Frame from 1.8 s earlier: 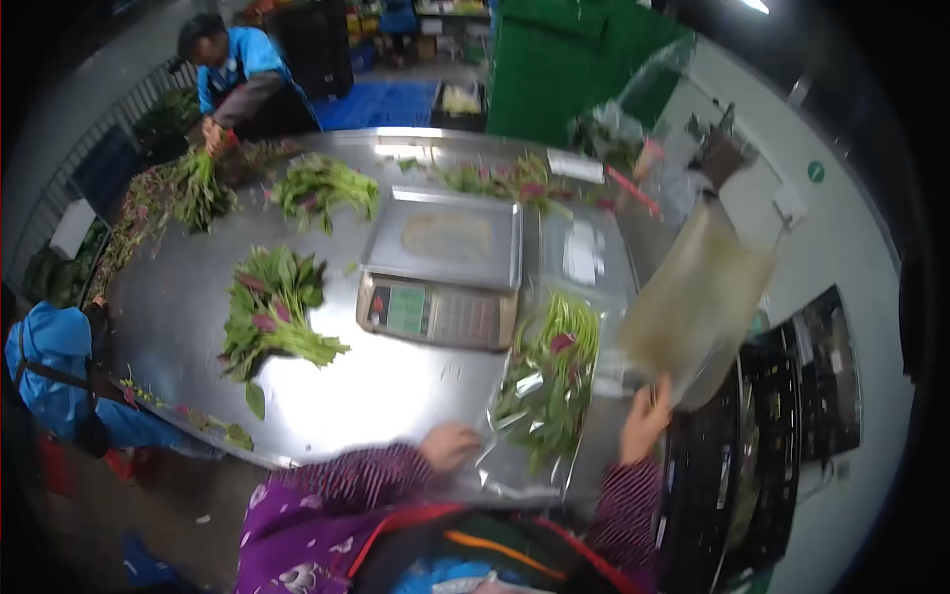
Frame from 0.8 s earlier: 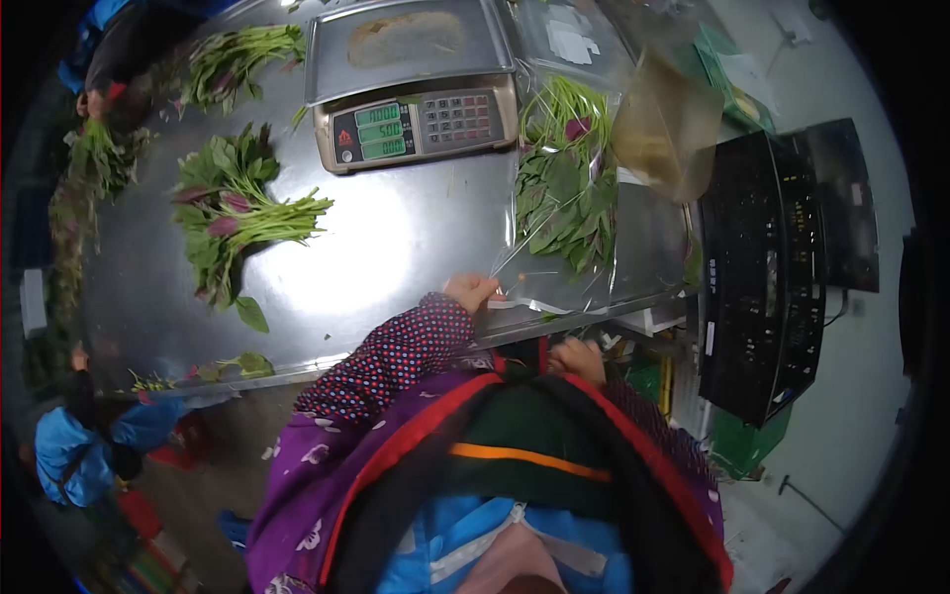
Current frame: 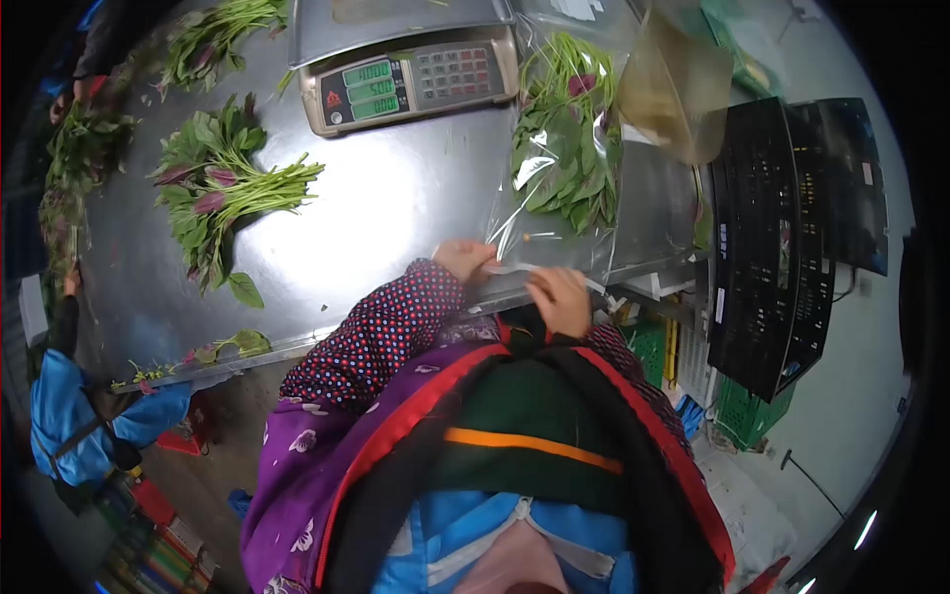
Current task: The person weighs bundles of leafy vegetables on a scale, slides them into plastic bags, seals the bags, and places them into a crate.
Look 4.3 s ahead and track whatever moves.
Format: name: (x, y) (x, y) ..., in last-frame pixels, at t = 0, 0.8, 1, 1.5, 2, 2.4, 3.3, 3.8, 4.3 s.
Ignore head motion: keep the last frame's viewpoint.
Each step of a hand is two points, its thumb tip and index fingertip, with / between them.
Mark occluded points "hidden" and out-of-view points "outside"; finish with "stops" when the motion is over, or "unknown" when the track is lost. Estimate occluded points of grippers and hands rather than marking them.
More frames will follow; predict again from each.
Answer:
yellowish translucent plastic sheet: (675, 89) (675, 89) (675, 89) (675, 89) (675, 89) (675, 89) (659, 83) (642, 65) (642, 65)
clear bag of leafy greens: (564, 141) (573, 142) (578, 136) (561, 211) (713, 183) (887, 311) hidden hidden hidden
bunch of green and purple leaves: (226, 190) (226, 190) (226, 190) (226, 190) (226, 190) (226, 190) (226, 190) (188, 206) outside
left hand: (495, 245)/(496, 258) (474, 236)/(490, 227) (484, 232)/(496, 227) (461, 250)/(457, 238) (721, 89)/(702, 105) (652, 128)/(648, 129) (294, 248)/(300, 253) (234, 194)/(244, 186) (245, 191)/(223, 164)
right hand: (534, 292)/(536, 282) (656, 327)/(655, 315) (616, 264)/(611, 256) (616, 303)/(624, 299) (729, 260)/(740, 217) (902, 359)/(903, 342) (707, 74)/(693, 60) (249, 213)/(246, 176) (268, 5)/outside

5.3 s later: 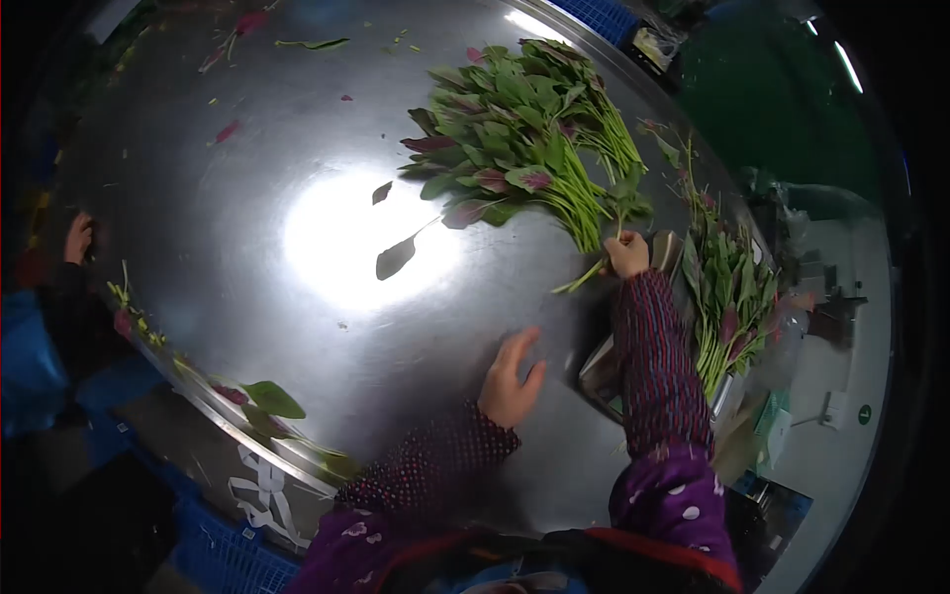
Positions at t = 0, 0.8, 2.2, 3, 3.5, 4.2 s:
yellowish translucent plastic sheet: (723, 469) (723, 469) (723, 469) (729, 450) (670, 498) (655, 524)
bunch of green and purple leaves: (727, 304) (727, 304) (727, 304) (727, 304) (727, 304) (786, 423)
bunch of green and purple leaves: (508, 153) (494, 156) (506, 437) (457, 342) stops
small leafy sprig: (620, 215) (393, 303) hidden hidden hidden hidden
left hand: (541, 365)/(535, 332) (515, 325)/(510, 302) (552, 487)/(548, 476) (504, 447)/(458, 428) (504, 421)/(478, 408) (477, 468)/(455, 451)
right hand: (607, 246)/(615, 240) (563, 235)/(568, 206) (645, 499)/(643, 491) (699, 449)/(722, 454) (709, 475)/(731, 467) (750, 392)/(770, 377)

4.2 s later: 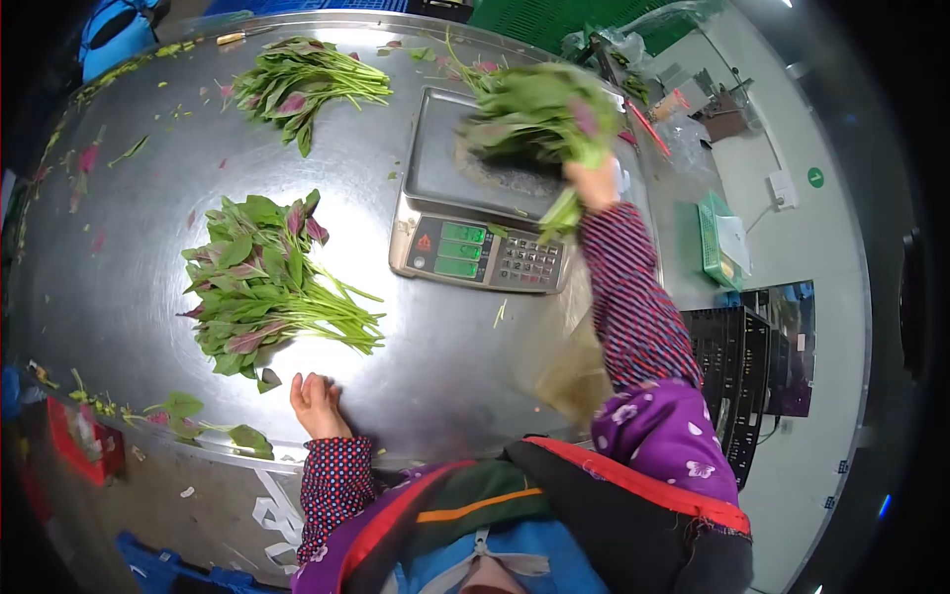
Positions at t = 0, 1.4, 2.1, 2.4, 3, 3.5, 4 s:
yellowish translucent plastic sheet: (572, 371) (572, 371) (668, 347) (662, 411) (655, 420) (623, 379) (636, 376)
bunch of green and purple leaves: (549, 131) (583, 374) (640, 335) (644, 408) (634, 413) (614, 389) (627, 369)
clear plastic bag: hidden hidden (625, 284) (623, 297) (638, 319) (629, 326) (640, 333)
left hand: (317, 380)/(300, 376) (472, 451)/(462, 433) (578, 341)/(582, 326) (569, 352)/(590, 340) (642, 373)/(647, 367) (598, 364)/(588, 355) (608, 414)/(626, 388)
right hand: (573, 170)/(594, 145) (619, 304)/(613, 301) (662, 384)/(673, 346) (655, 463)/(671, 433) (631, 454)/(654, 426) (641, 390)/(634, 391) (638, 431)/(633, 432)

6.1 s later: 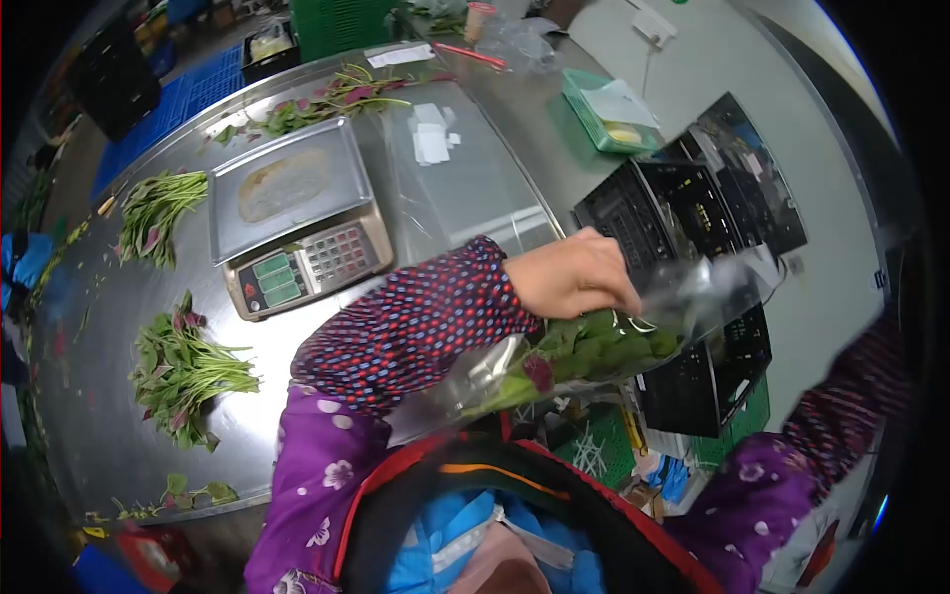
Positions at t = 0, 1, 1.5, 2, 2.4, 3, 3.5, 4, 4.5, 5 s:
yellowish translucent plastic sheet: hidden (575, 128) (530, 184) stops
bunch of green and purple leaves: (579, 353) (429, 270) (419, 266) (420, 278) (425, 274) (427, 275) (430, 273) (428, 270) (450, 267) (533, 249)
clear plastic bag: (601, 345) (443, 298) (424, 303) (427, 311) (433, 310) (435, 312) (435, 302) (435, 303) (461, 304) (544, 218)
left hand: (611, 322)/(633, 327) (433, 369)/(407, 344) (421, 394)/(421, 397) (406, 394)/(415, 398) (409, 392)/(415, 400) (405, 397)/(413, 406) (400, 395)/(407, 403) (376, 397)/(382, 383) (397, 314)/(403, 302) (422, 120)/(433, 143)

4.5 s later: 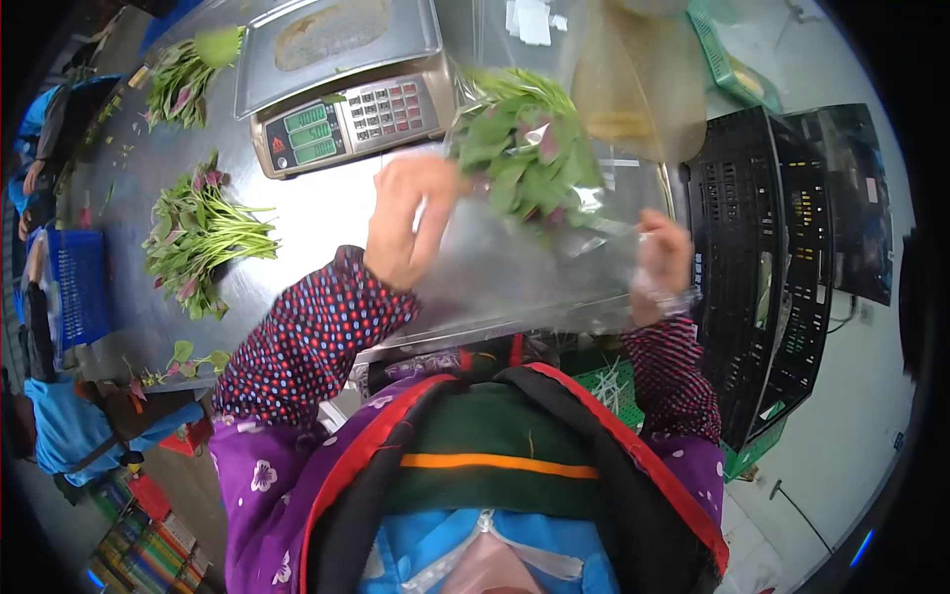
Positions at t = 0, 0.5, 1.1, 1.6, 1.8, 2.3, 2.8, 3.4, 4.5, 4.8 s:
bunch of green and purple leaves: (527, 148) (652, 160) (518, 235) (784, 247) (879, 321) (784, 193) hidden hidden hidden hidden
bunch of green and purple leaves: (203, 238) (203, 238) (203, 238) (203, 238) (203, 238) (203, 238) (203, 238) (184, 226) (333, 0) outside
clear plastic bag: (531, 200) (689, 123) (509, 257) (799, 256) (881, 318) (784, 193) hidden hidden hidden hidden
left hand: (439, 195)/(450, 181) outside (423, 318)/(459, 306) (807, 143)/(801, 121) (657, 150)/(655, 143) (420, 243)/(421, 236) (243, 265)/(244, 270) (235, 321)/(223, 303) (179, 359)/(171, 353) (178, 362)/(173, 355)
right hand: (652, 236)/(652, 232) (843, 233)/(844, 209) (556, 345)/(552, 326) (806, 329)/(818, 304) unknown

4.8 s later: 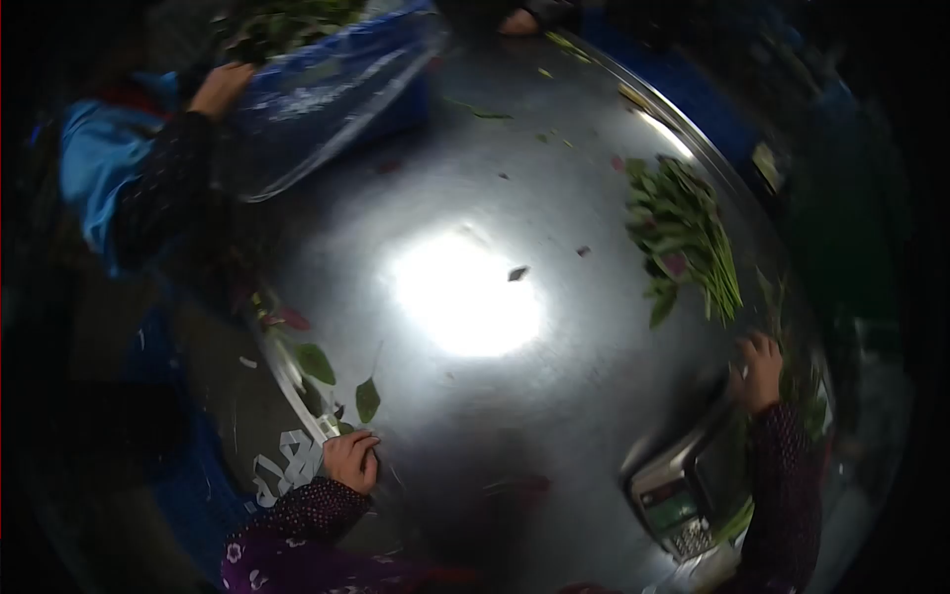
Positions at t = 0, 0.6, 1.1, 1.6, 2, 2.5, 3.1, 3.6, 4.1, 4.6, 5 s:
yellowish translucent plastic sheet: (735, 582) (735, 582) (735, 582) (735, 582) (735, 582) (735, 582) (735, 582) (741, 582) outside stops
bunch of green and purple leaves: (684, 235) (679, 226) (666, 223) (524, 482) (523, 524) (510, 524) (536, 445) (535, 409) (534, 418) (550, 430) (517, 429)
small handful of leafy stems: hidden hidden hidden hidden hidden (577, 473) (786, 429) (772, 432) hidden hidden hidden
left hand: (366, 455)/(370, 443) (380, 447)/(384, 433) (360, 445)/(364, 430) (550, 559)/(555, 534) (533, 576)/(536, 564) (551, 574)/(551, 562) (572, 495)/(576, 489) (571, 491)/(568, 481) (556, 498)/(552, 483) (559, 510)/(560, 496) (534, 508)/(534, 496)
right hand: (739, 370)/(741, 341) (713, 298)/(742, 253) (699, 278)/(704, 272) (544, 569)/(568, 542) (547, 593)/(561, 582) (584, 593)/(588, 578) (761, 508)/(771, 505) (719, 568)/(727, 581) (626, 593)/(621, 593) (560, 495)/(561, 479) (588, 506)/(592, 492)

